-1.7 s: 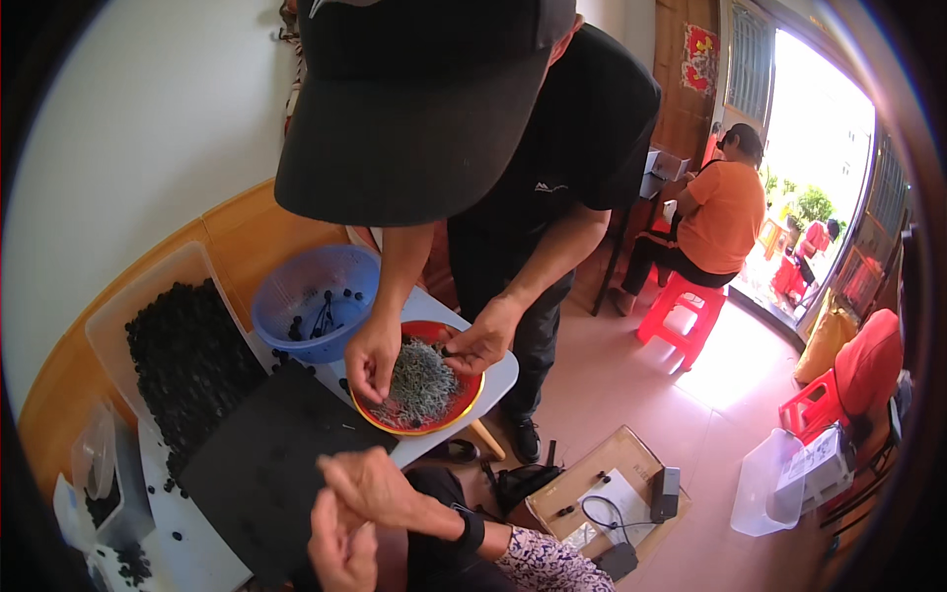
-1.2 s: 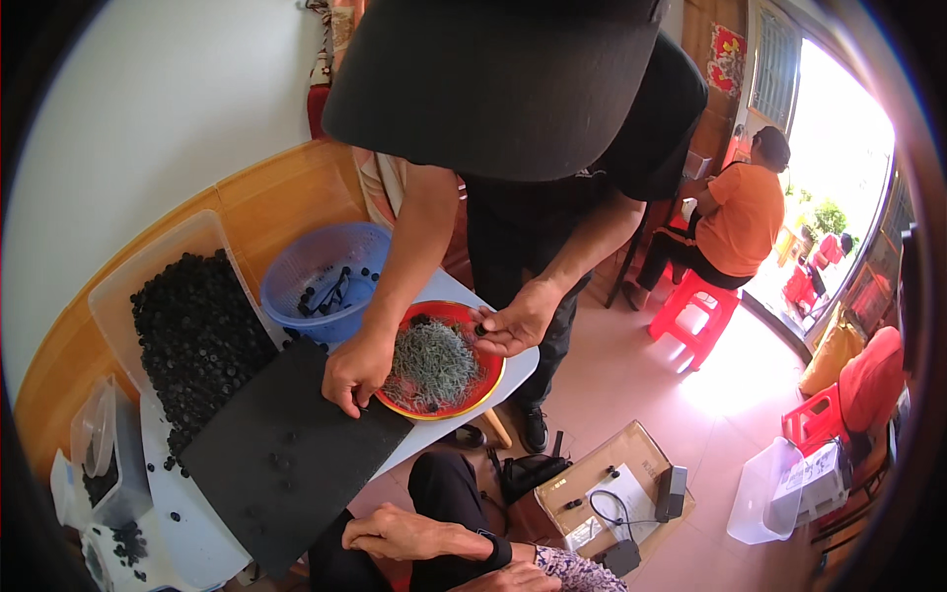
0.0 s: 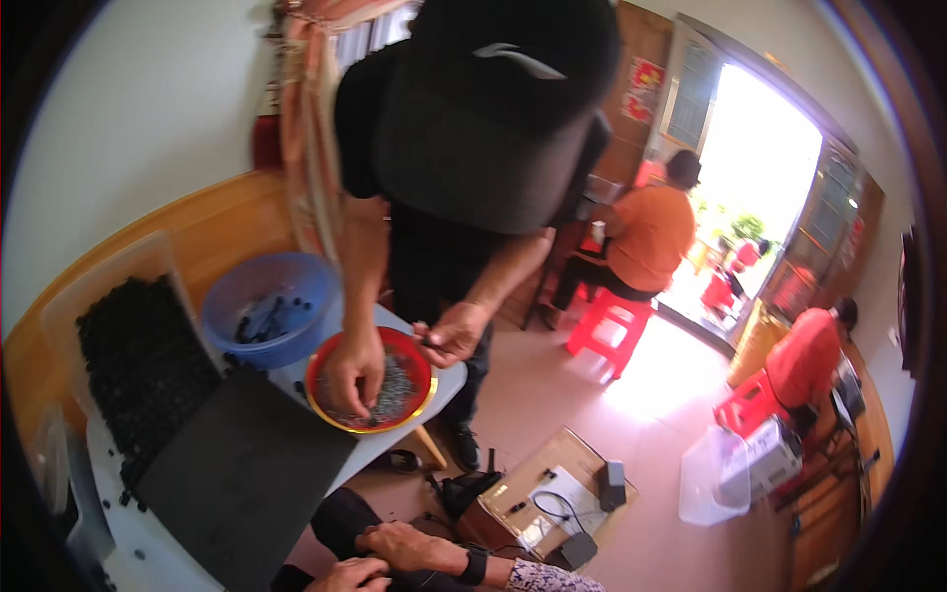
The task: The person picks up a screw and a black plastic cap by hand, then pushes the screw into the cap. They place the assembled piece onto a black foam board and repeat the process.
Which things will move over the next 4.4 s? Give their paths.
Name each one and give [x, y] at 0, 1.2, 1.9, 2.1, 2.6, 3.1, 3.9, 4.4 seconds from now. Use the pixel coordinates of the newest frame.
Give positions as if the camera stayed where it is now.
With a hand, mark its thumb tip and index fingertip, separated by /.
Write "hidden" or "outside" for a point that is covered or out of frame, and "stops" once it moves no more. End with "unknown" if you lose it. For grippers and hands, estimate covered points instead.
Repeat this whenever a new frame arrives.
left hand: [387, 580]/[385, 570] outside outside/[400, 582] outside/[444, 579] outside/[448, 579] [473, 585]/[463, 569] outside/[455, 577] outside/[504, 587]
right hand: [370, 557]/[364, 548] outside outside/[369, 583] outside/[366, 583] [359, 589]/[353, 586] [369, 586]/[360, 581] [376, 585]/[369, 577] [367, 585]/[361, 580]

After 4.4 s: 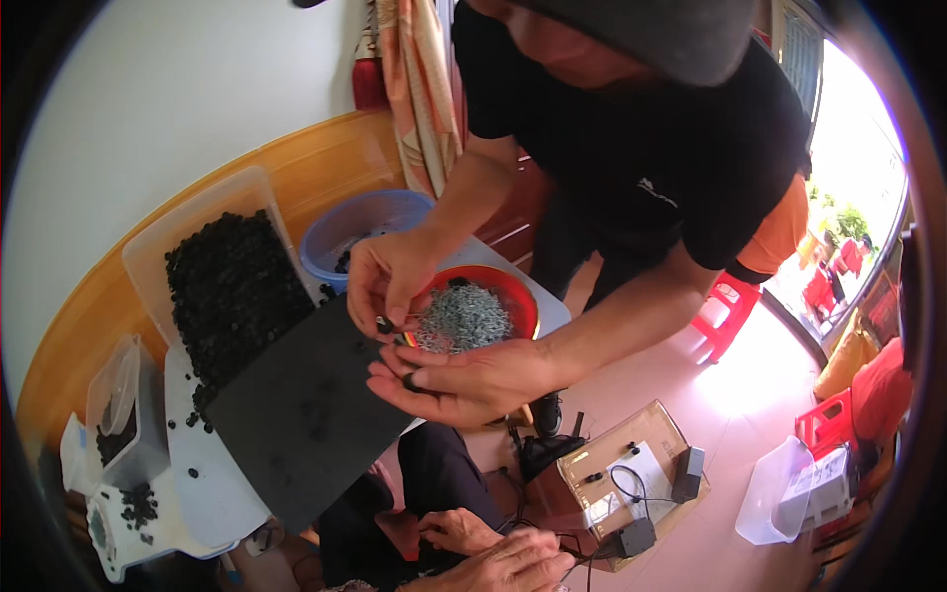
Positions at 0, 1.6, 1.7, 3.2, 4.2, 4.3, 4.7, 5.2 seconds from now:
left hand: [550, 587]/[563, 563] [561, 572]/[556, 564] [560, 572]/[555, 564] stops
right hand: [424, 532]/[420, 526] [444, 521]/[436, 518] stops

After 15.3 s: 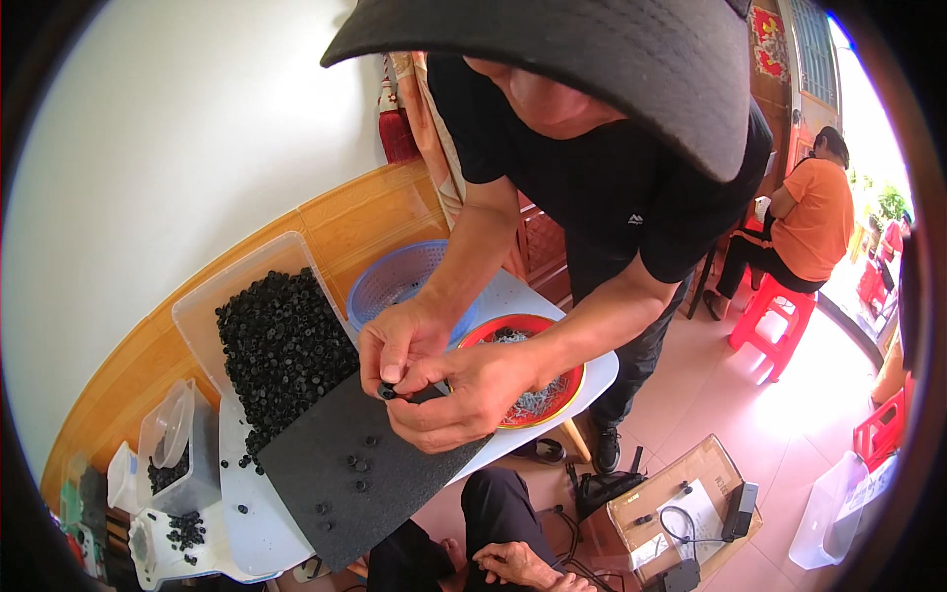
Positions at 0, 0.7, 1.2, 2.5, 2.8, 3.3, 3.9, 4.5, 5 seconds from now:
left hand: outside outside outside outside outside outside outside outside [563, 571]/[560, 563]

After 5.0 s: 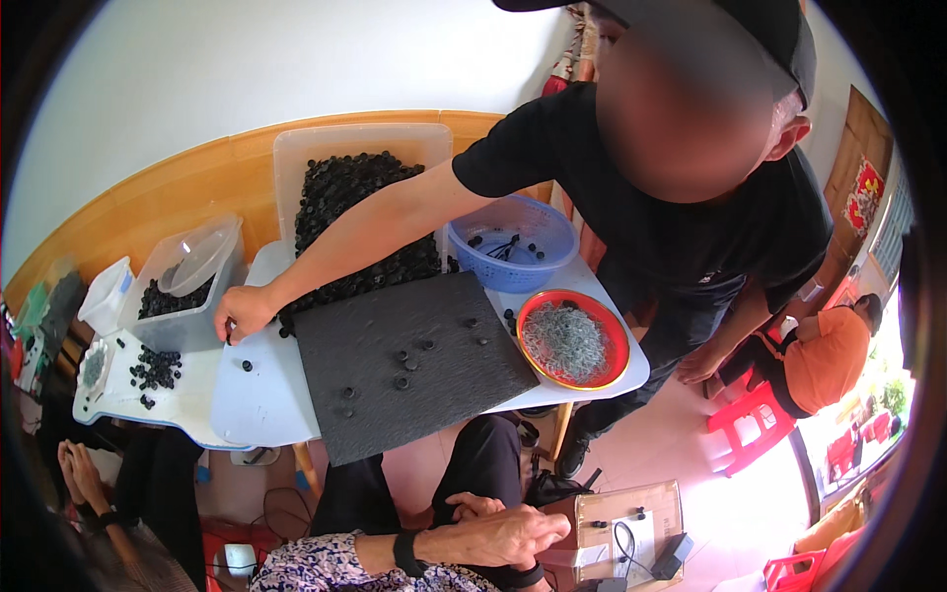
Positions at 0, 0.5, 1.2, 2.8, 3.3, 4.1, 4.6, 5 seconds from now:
left hand: [538, 538]/[534, 530] [530, 505]/[529, 501] [472, 474]/[473, 468] [426, 444]/[427, 435] [416, 459]/[420, 444] [423, 464]/[430, 458] [340, 415]/[355, 420] [342, 428]/[355, 425]
right hand: [377, 464]/[374, 461] [254, 316]/[244, 312] [431, 425]/[428, 415] [441, 390]/[446, 389] [448, 386]/[453, 388] [428, 369]/[428, 347] [318, 357]/[305, 337] [257, 348]/[232, 336]

